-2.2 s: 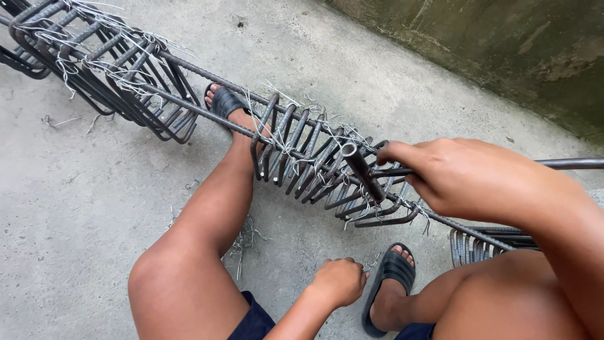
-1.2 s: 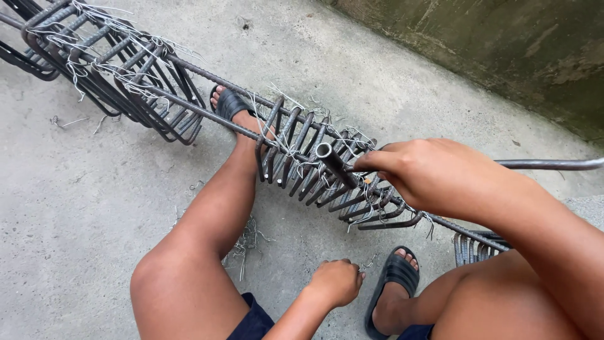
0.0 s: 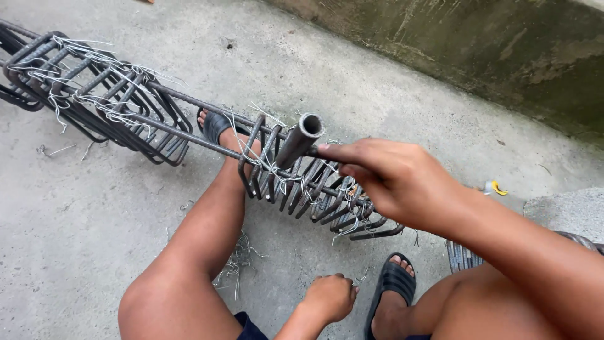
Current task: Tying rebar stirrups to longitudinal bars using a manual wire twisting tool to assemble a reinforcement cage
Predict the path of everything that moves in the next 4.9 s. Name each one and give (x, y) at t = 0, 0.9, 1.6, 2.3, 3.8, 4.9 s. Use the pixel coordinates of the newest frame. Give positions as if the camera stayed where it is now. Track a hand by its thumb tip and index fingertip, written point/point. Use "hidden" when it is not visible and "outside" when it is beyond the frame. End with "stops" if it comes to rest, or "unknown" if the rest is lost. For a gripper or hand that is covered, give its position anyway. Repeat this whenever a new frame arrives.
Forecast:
T-handled steel wire twisting tool: (304, 146) (307, 157) (277, 141) (271, 94) (514, 184) (487, 198)
short piece of tie wire: (361, 278) hidden (332, 250) (335, 250) (426, 256) (434, 245)
left hand: (354, 289)/(344, 293) (351, 278)/(343, 283) (330, 260)/(324, 262) (329, 262)/(323, 270) (424, 271)/(429, 283) (432, 261)/(433, 271)
right hand: (359, 175)/(322, 155) (356, 163)/(317, 146) (343, 166)/(298, 143) (324, 121)/(289, 98) (519, 208)/(520, 221) (482, 234)/(488, 238)

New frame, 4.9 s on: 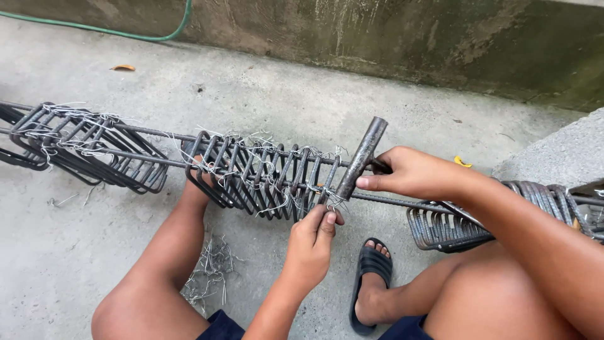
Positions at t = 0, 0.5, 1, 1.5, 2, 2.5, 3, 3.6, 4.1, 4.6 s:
T-handled steel wire twisting tool: (362, 159) (350, 173) (325, 194) (336, 179) (355, 179) (371, 182) (521, 166) (511, 196) (461, 192) (394, 182)
short piece of tie wire: (333, 206) (332, 216) (328, 219) (324, 222) (306, 209) (367, 263) (368, 313) (382, 315) (392, 319) (373, 300)
bunch of three rectangular rebar stirrups: (500, 203) (500, 203) (500, 203) (500, 203) (500, 203) (500, 203) (500, 203) (489, 214) (439, 221) (368, 221)
left hand: (332, 218)/(339, 228) (334, 222)/(344, 232) (322, 220)/(333, 227) (308, 217)/(328, 207) (326, 204)/(322, 195) (351, 262)/(357, 256) (361, 321)/(356, 312) (369, 326)/(363, 320) (377, 328)/(369, 323) (367, 310)/(364, 297)
right hand: (364, 187)/(376, 191) (348, 204)/(375, 199) (335, 213)/(358, 196) (344, 199)/(360, 192) (356, 202)/(369, 200) (380, 196)/(396, 206) (528, 188)/(549, 192) (502, 222)/(531, 222) (453, 216)/(487, 233) (386, 200)/(413, 218)

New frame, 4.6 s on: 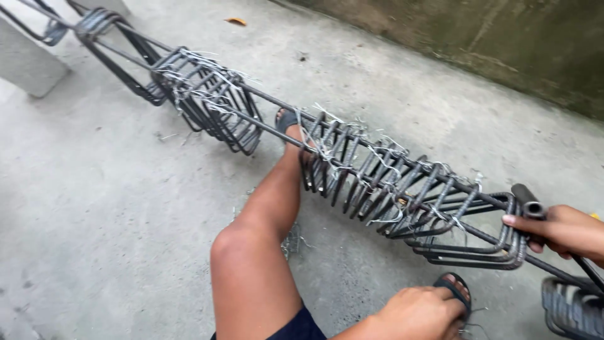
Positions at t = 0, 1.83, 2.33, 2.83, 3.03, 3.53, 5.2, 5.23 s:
T-handled steel wire twisting tool: (528, 202) outside outside outside outside outside hidden hidden
short piece of tie wire: (469, 323) (465, 274) (458, 205) (450, 181) (455, 187) hidden hidden hidden
bunch of three rectangular rebar stirrups: (491, 236) (508, 222) stops
left hand: (460, 331)/(455, 315) (458, 275)/(463, 266) (471, 206)/(484, 194) (472, 180)/(483, 173) (474, 187)/(484, 178) (482, 189)/(487, 190) (472, 204)/(467, 198) (473, 205)/(468, 199)
right hand: (508, 219)/(539, 251) outside outside outside outside outside unknown

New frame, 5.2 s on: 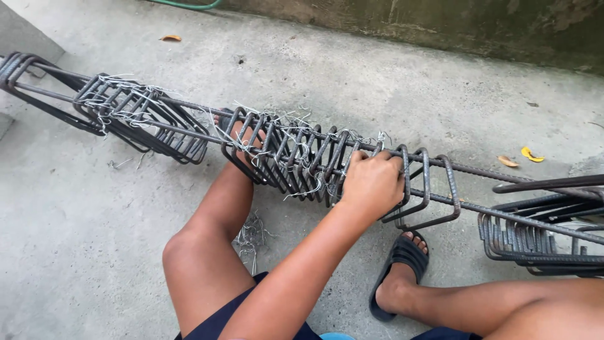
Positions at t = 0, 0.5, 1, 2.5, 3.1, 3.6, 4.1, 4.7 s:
T-handled steel wire twisting tool: hidden hidden (586, 107) (595, 195) outside outside (579, 121) (591, 70)
left hand: (400, 178)/(395, 173) (402, 174)/(397, 174) (406, 167)/(398, 169) (404, 168)/(395, 174) (408, 168)/(399, 167) (409, 166)/(399, 167) (413, 163)/(397, 175) (417, 168)/(412, 171)

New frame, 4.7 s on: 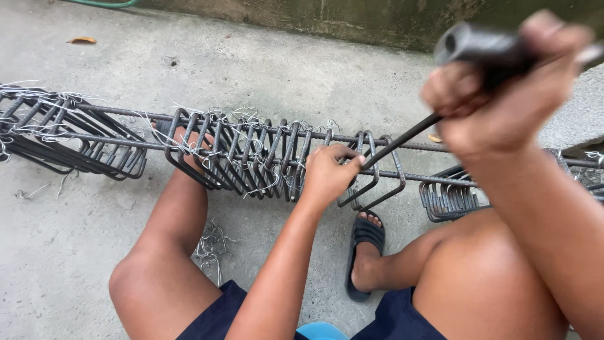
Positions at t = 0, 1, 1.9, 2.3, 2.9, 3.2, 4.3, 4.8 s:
T-handled steel wire twisting tool: (491, 55) (447, 98) (459, 98) (457, 84) (427, 140) (458, 118) (412, 29) (456, 101)
short piece of tie wire: (348, 159) (338, 151) (344, 161) (339, 165) (337, 162) (339, 167) (357, 181) (360, 182)
left hand: (360, 157)/(356, 160) (349, 150)/(342, 151) (339, 159)/(348, 161) (337, 166)/(348, 161) (343, 155)/(344, 162) (343, 155)/(345, 162) (361, 201)/(360, 189) (355, 198)/(355, 191)
right hand: (537, 26)/(473, 71) (461, 76)/(443, 139) (484, 70)/(433, 118) (481, 55)/(446, 108) (442, 131)/(401, 139) (483, 98)/(426, 120) outside/(415, 56) (492, 78)/(425, 110)

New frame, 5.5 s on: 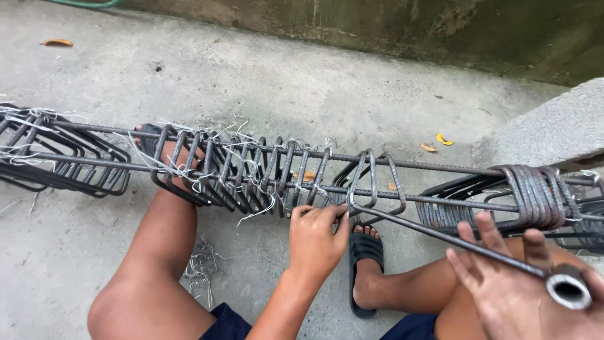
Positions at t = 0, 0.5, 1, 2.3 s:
T-handled steel wire twisting tool: (491, 253) hidden hidden (390, 61)
left hand: (345, 216)/(344, 210) (345, 213)/(346, 210) (349, 209)/(348, 207) (332, 296)/(322, 286)

